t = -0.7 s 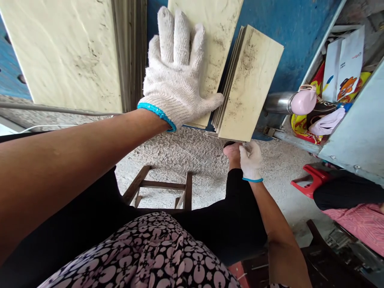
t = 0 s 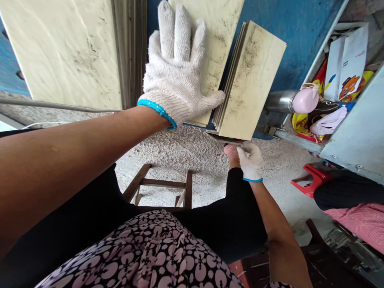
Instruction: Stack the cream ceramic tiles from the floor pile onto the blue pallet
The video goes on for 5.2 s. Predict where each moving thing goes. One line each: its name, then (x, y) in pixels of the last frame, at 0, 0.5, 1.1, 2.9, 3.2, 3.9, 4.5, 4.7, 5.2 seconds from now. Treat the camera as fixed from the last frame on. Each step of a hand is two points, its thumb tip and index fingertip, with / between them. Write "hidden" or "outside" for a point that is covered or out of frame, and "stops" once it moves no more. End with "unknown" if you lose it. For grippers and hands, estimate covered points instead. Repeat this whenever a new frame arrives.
cream ceramic tile: (227, 139) (225, 143) (220, 144) hidden (254, 89) (253, 81) stops
cream ceramic tile: hidden hidden hidden hidden hidden hidden hidden (224, 142) (213, 144)
right hand: (239, 147)/(243, 145) (236, 153)/(237, 147) (223, 156)/(222, 151) unknown

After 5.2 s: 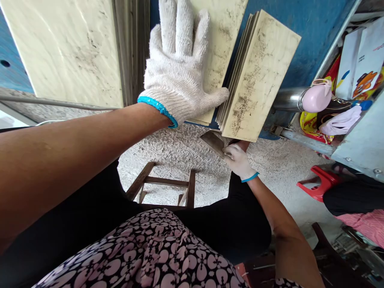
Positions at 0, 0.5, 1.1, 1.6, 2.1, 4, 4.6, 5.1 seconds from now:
cream ceramic tile: (216, 144) (184, 135) hidden hidden hidden (269, 95) (270, 94) (272, 85)
left hand: (213, 100)/(203, 15) (211, 99)/(203, 15) (212, 97)/(205, 16) (214, 97)/(205, 18) (216, 98)/(202, 19) (223, 94)/(210, 16) stops
right hand: (224, 156)/(222, 153) (186, 141)/(194, 129) (215, 137)/(212, 140) (180, 132)/(183, 129) (186, 133)/(182, 134) (297, 126)/(256, 113) (266, 138)/(264, 122) (266, 132)/(264, 116)

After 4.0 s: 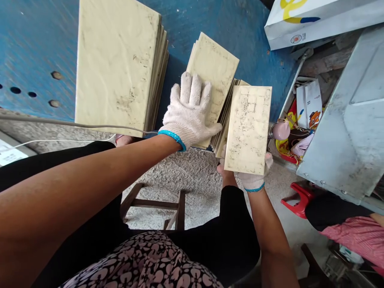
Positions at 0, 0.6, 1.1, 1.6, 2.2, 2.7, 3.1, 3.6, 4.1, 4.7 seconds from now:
cream ceramic tile: (248, 130) (250, 128) (250, 122) (248, 121) (247, 119) (246, 116) (245, 113) (244, 119) stops
right hand: (268, 151)/(241, 140) (249, 158)/(247, 146) (249, 154)/(247, 142) (247, 154)/(247, 144) (231, 135)/(264, 126) unknown

